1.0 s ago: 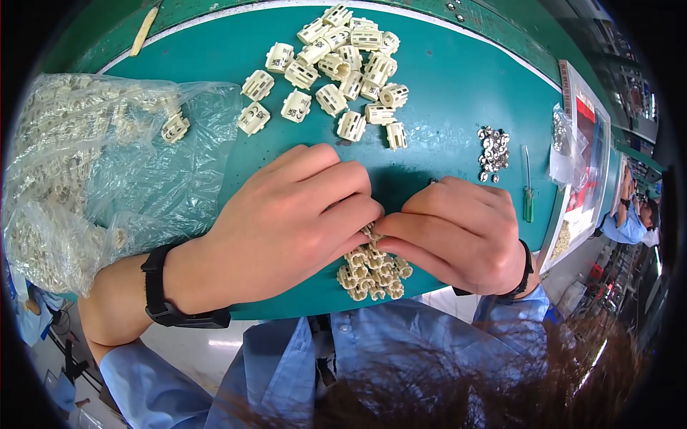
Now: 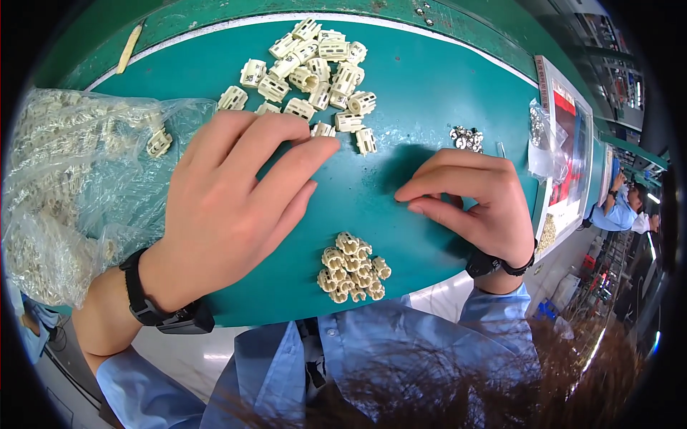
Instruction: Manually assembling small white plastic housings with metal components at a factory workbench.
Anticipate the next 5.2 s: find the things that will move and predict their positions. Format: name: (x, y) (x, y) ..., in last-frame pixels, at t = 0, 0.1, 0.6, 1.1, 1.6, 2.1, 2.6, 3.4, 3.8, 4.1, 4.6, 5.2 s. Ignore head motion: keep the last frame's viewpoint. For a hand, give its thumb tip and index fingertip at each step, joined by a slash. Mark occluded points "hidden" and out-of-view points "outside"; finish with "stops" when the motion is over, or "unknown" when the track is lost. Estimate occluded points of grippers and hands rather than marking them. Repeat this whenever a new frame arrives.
white plastic housing: (323, 132) (323, 134) (336, 179) (337, 195) (337, 212) (329, 215) (341, 217) (341, 219) (337, 220) (332, 220) stops
small metal contact: hidden (399, 196) (401, 198) (399, 199) (400, 195) (396, 198) (377, 215) (346, 218) hidden hidden hidden hidden
left hand: (281, 182)/(325, 147) (283, 184)/(323, 149) (299, 194)/(312, 182) (320, 208)/(341, 195) (316, 220)/(340, 205) (308, 227)/(327, 207) (324, 227)/(333, 209) (328, 230)/(332, 210) (325, 231)/(331, 212) (320, 231)/(327, 212) (313, 232)/(324, 210) (315, 231)/(318, 213)
right hand: (413, 210)/(407, 200) (411, 208)/(403, 193) (410, 209)/(406, 189) (407, 210)/(403, 192) (410, 204)/(406, 187) (406, 205)/(407, 189) (383, 225)/(386, 208) (362, 228)/(360, 210) (369, 230)/(357, 214) (369, 230)/(355, 214) (370, 237)/(351, 221) (363, 229)/(346, 219)

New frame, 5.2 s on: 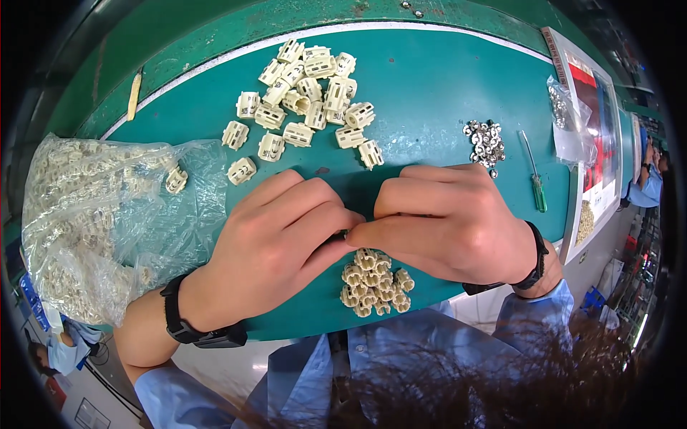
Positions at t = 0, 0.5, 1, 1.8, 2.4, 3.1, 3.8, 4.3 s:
white plastic housing: (346, 235) (353, 240) (360, 256) stops
white plastic housing: (370, 154) (370, 154) (373, 148) (374, 215) (372, 221) (372, 224) (377, 240) (377, 240)
white plastic housing: (350, 136) (350, 136) (350, 136) (350, 136) (350, 136) (350, 136) (350, 136) (374, 190)
small metal contact: hidden (423, 191) (415, 194) (411, 208) (376, 223) hidden hidden hidden
left hand: (340, 246)/(338, 229) (335, 249)/(350, 230) (311, 210)/(364, 176) (356, 223)/(367, 201) (361, 235)/(369, 214) (360, 235)/(370, 215) (339, 218)/(373, 194) (338, 202)/(368, 177)
right hand: (385, 241)/(365, 234) (434, 198)/(425, 181) (426, 202)/(425, 184) (419, 213)/(418, 200) (389, 237)/(389, 216) (392, 239)/(391, 218) (438, 204)/(436, 186) (431, 206)/(429, 193)

